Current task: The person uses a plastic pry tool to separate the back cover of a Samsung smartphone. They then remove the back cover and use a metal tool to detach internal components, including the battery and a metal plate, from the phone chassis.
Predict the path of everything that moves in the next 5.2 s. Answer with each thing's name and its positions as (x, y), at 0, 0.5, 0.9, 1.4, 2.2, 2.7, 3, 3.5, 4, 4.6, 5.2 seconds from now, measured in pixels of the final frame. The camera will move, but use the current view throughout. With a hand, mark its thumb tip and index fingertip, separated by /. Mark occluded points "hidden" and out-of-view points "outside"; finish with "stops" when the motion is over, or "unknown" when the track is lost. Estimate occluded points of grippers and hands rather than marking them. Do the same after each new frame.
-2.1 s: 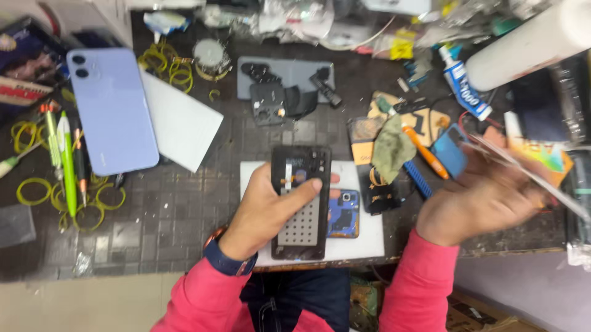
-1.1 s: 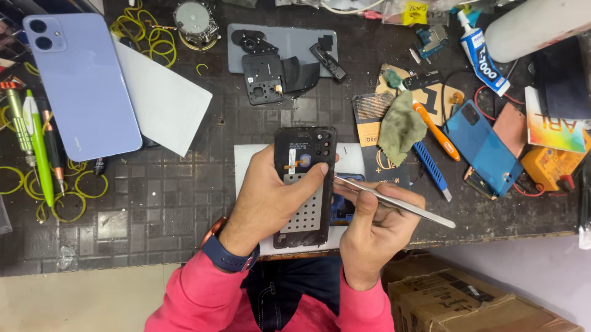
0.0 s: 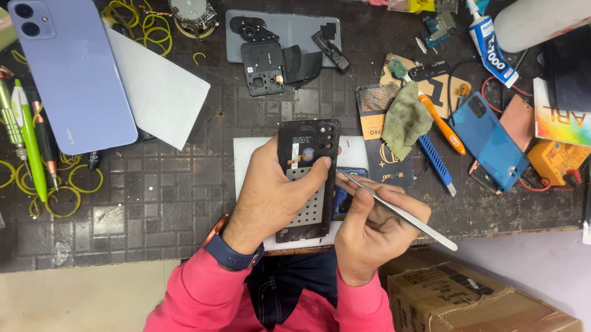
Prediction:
black phone back frame with perforated metal plate: (307, 181) (307, 181) (307, 182) (306, 181) (313, 189) (316, 196) (320, 203) (297, 194) (305, 203) (325, 206) (246, 231)
metal tweezers: (398, 210) (396, 211) (404, 212) (410, 221) (403, 218) (397, 230) (423, 240) (336, 242) (349, 247) (363, 247) (359, 202)
blue phone chassis with exposed battery: (341, 196) (341, 196) (341, 196) (341, 196) (341, 196) (341, 196) (341, 196) (341, 196) (341, 196) (326, 195) (312, 195)
left hand: (326, 160)/(327, 144) (325, 160)/(328, 144) (326, 161)/(327, 145) (324, 159)/(326, 143) (334, 176)/(338, 154) (338, 189)/(345, 157) (337, 191)/(343, 173) (256, 131)/(299, 143) (243, 145)/(293, 141) (293, 228)/(310, 145) (234, 230)/(242, 198)
right hand: (364, 187)/(387, 191) (359, 188)/(383, 189) (371, 192)/(392, 197) (385, 204)/(404, 201) (379, 200)/(401, 200) (373, 211)/(401, 214) (420, 240)/(416, 217) (310, 230)/(336, 211) (328, 219)/(331, 214) (343, 221)/(339, 216) (325, 219)/(351, 184)

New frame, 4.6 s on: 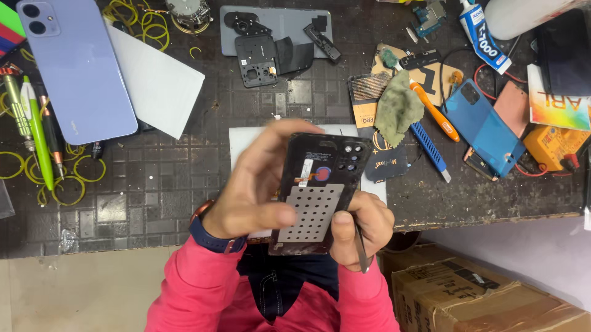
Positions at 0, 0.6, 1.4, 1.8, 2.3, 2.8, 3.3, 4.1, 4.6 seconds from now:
black phone back frame with perforated metal plate: (319, 194) (241, 213) (294, 210) (296, 206) (299, 211) (289, 207) (287, 192) (292, 193) (306, 187)
metal tweezers: (358, 235) (354, 191) (330, 134) (334, 115) (330, 117) (339, 115) (411, 59) (384, 137) (367, 184)
blue phone chassis with exposed battery: (320, 182) (305, 182) (300, 151) (312, 138) (310, 140) (318, 136) (381, 63) (361, 70) (361, 70)
left hand: (285, 210)/(304, 134) (230, 212)/(237, 182) (295, 211)/(306, 188) (297, 211)/(310, 185) (300, 215)/(304, 192) (287, 210)/(300, 177) (287, 189)/(299, 153) (291, 189)/(296, 135) (322, 186)/(325, 137)
right hand: (338, 210)/(335, 207) (321, 208)/(346, 174) (325, 180)/(331, 125) (327, 170)/(346, 108) (324, 169)/(343, 108) (333, 167)/(353, 108) (370, 97)/(423, 89) (354, 128)/(405, 109) (343, 198)/(374, 163)

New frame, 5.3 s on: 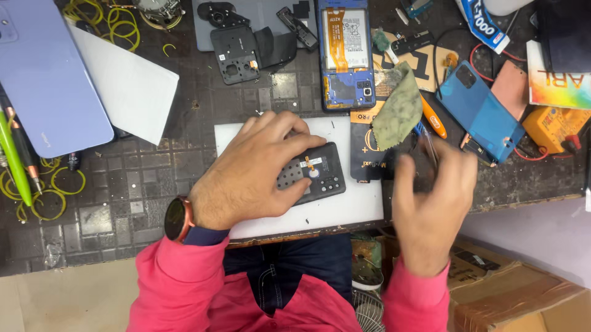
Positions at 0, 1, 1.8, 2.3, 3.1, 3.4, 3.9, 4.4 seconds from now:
black phone back frame with perforated metal plate: (288, 177) (277, 187) stops
metal tweezers: (430, 152) (360, 180) (434, 175) (429, 182) (426, 237) (432, 226) (413, 213) (402, 231)
green cleaning cloth: (398, 109) (309, 183) (312, 178) (313, 180) (317, 187) (324, 177) (347, 184) hidden
left hand: (304, 184)/(320, 142) (327, 202)/(335, 149) (324, 196)/(333, 167) (326, 201)/(335, 169) (337, 231)/(351, 171) (345, 188)/(348, 171) (338, 191)/(339, 179) (322, 200)/(330, 201)
right hand: (409, 158)/(424, 145) (355, 179)/(351, 172) (400, 176)/(401, 164) (390, 175)/(397, 175) (380, 197)/(396, 199) (391, 189)/(401, 194) (384, 193)/(388, 196) (371, 216)/(378, 210)

